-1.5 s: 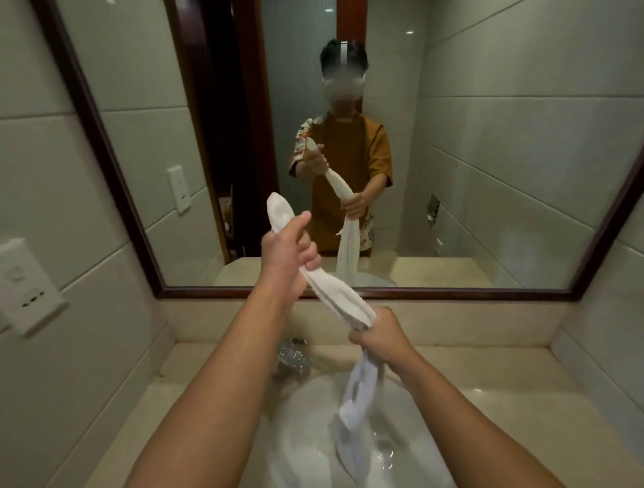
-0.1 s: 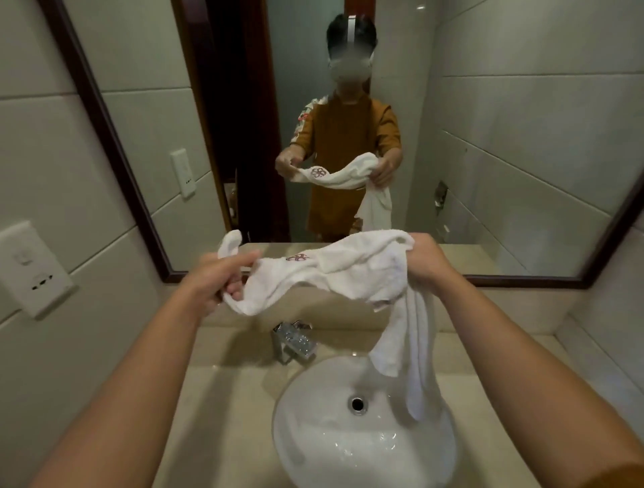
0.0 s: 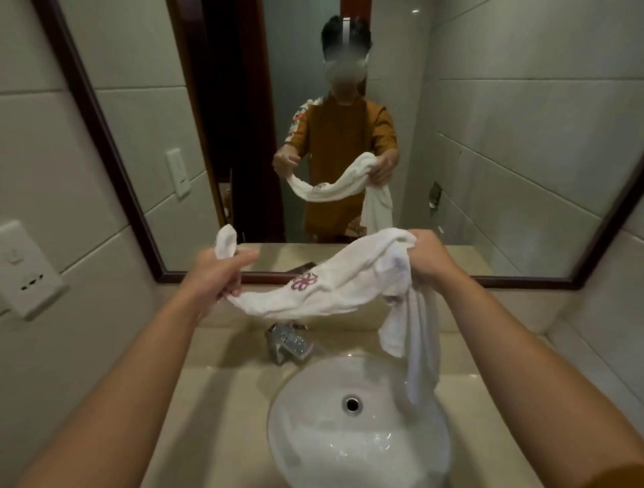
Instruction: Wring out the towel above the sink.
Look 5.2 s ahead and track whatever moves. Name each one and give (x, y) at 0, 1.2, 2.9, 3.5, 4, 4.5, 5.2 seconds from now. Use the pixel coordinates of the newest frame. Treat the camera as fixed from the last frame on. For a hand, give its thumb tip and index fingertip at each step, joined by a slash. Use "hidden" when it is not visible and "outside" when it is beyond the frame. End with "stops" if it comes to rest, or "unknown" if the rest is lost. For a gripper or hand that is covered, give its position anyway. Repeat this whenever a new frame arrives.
white towel: (364, 270) (332, 290) (336, 278) (329, 284) (344, 307) (360, 329) (349, 339)
left hand: (262, 254)/(254, 260) (308, 248)/(309, 234) (326, 226)/(304, 218) (295, 261)/(263, 266) unknown
right hand: (390, 252)/(401, 258) (340, 252)/(344, 249) (358, 309)/(314, 326) (364, 273)/(380, 269) unknown

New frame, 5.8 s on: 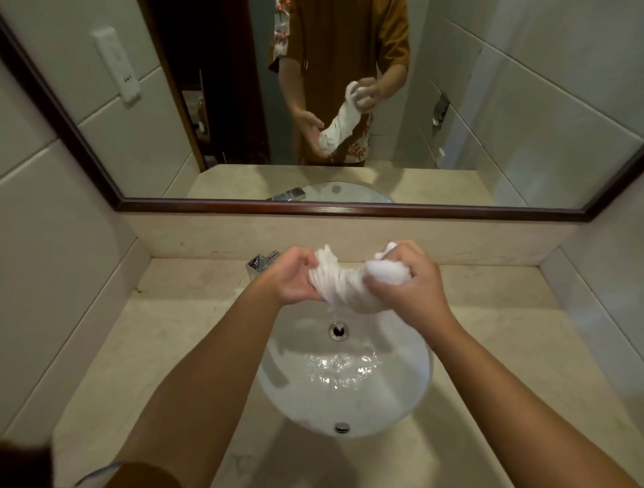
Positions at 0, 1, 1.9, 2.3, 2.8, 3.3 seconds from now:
white towel: (352, 287) (333, 277) (352, 272) (361, 277) (321, 308) (354, 283)
left hand: (324, 267)/(337, 261) (338, 260)/(337, 260) (294, 247)/(317, 241) (316, 241)/(310, 243) unknown
right hand: (364, 274)/(383, 268) (343, 275)/(352, 272) (398, 243)/(403, 242) (399, 256)/(406, 254) (317, 280)/(324, 298) (376, 247)/(379, 242)

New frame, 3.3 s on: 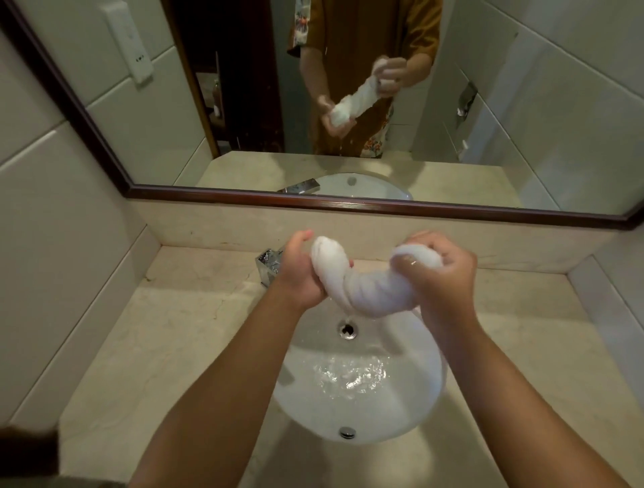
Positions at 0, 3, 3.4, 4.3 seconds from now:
white towel: (370, 292) (352, 283) (372, 270) (398, 251)
left hand: (323, 231)/(344, 249) (336, 242)/(352, 271) (315, 274)/(298, 241) (348, 289)/(353, 259)
right hand: (397, 256)/(401, 250) (368, 272)/(369, 269) (443, 236)/(452, 231) (442, 216)/(452, 213)

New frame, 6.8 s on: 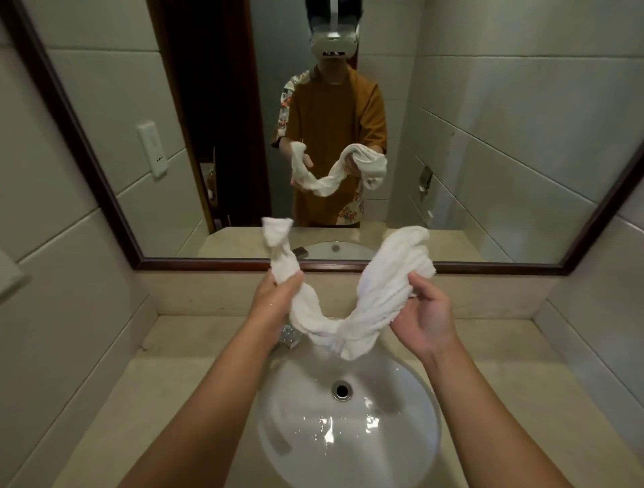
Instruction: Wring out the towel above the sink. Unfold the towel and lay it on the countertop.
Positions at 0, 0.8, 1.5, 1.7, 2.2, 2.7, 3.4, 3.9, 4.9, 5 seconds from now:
white towel: (360, 324) (302, 273) (283, 289) (270, 301) (239, 281) (200, 298) (194, 351) (177, 294) (147, 299) (143, 307)
left hand: (300, 271)/(292, 272) (291, 248)/(300, 245) (240, 233)/(243, 231) (265, 256)/(251, 260) (131, 212)/(160, 215) (152, 269)/(149, 248) (57, 301)/(64, 312) (13, 302)/(22, 280) (49, 259)/(45, 263) (55, 271)/(50, 274)
right hand: (405, 272)/(377, 258) (394, 225)/(366, 249) (322, 236)/(316, 231) (292, 241)/(282, 235) (363, 220)/(332, 233) (246, 241)/(243, 236) (260, 264)/(255, 254) (271, 216)/(271, 214) (235, 240)/(246, 220) (230, 248)/(226, 229)

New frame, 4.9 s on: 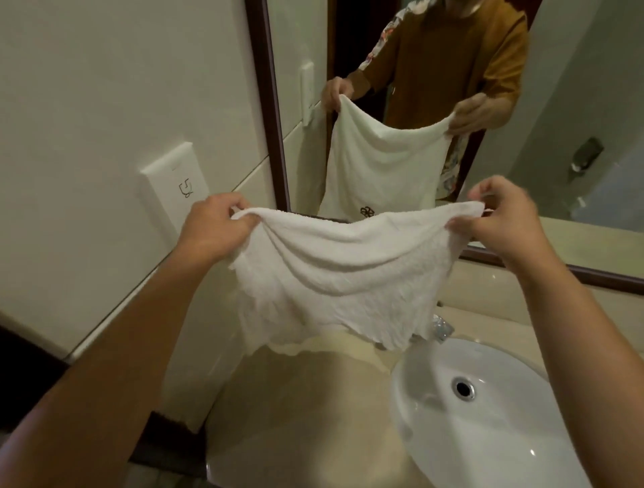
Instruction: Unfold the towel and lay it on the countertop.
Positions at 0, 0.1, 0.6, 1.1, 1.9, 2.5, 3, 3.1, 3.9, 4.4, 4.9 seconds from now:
white towel: (344, 274) (336, 281) (333, 302) (327, 324) (329, 308) (322, 319) (328, 301) (324, 308) (321, 325) (325, 306) (323, 320)
left hand: (256, 214)/(252, 217) (258, 227)/(253, 229) (269, 265)/(274, 262) (291, 320)/(293, 319) (310, 304)/(315, 289) (304, 315)/(312, 301) (316, 298)/(323, 286) (312, 305)/(320, 294) (309, 327)/(316, 313) (313, 309)/(319, 297) (308, 322)/(316, 309)
right hand: (447, 223)/(467, 201) (433, 231)/(433, 207) (407, 265)/(401, 259) (371, 348)/(372, 344) (340, 311)/(353, 299) (337, 323)/(348, 308) (339, 302)/(343, 290) (333, 314)/(340, 300) (328, 337)/(332, 317) (332, 314)/(336, 298) (332, 330)/(335, 311)

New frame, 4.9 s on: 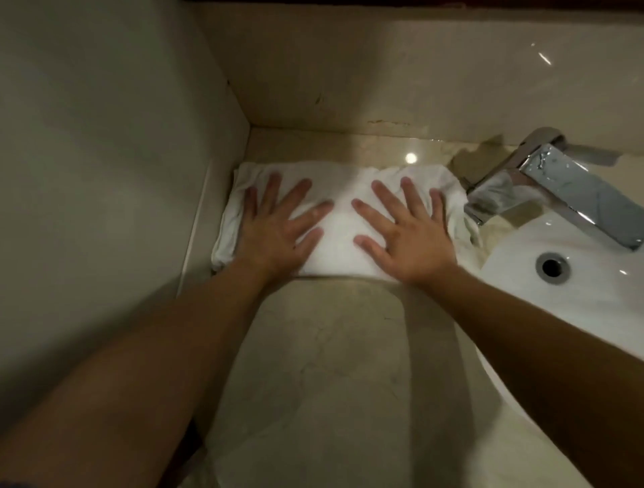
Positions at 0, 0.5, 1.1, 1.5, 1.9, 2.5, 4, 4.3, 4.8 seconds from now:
white towel: (342, 219) (344, 279) (346, 304) (343, 269) (350, 326) (343, 347) (339, 403) (339, 414) (343, 433)
left hand: (317, 230)/(325, 200) (321, 297)/(325, 261) (324, 317)/(328, 281) (320, 277)/(324, 241) (325, 343)/(328, 305) (323, 360)/(327, 323) (314, 415)/(330, 385) (313, 422)/(330, 392) (314, 446)/(333, 413)
right hand: (362, 237)/(360, 198) (365, 303)/(365, 261) (371, 324)/(368, 283) (367, 281)/(365, 239) (373, 346)/(368, 304) (371, 370)/(367, 325) (363, 436)/(351, 391) (359, 444)/(352, 395) (367, 472)/(360, 421)

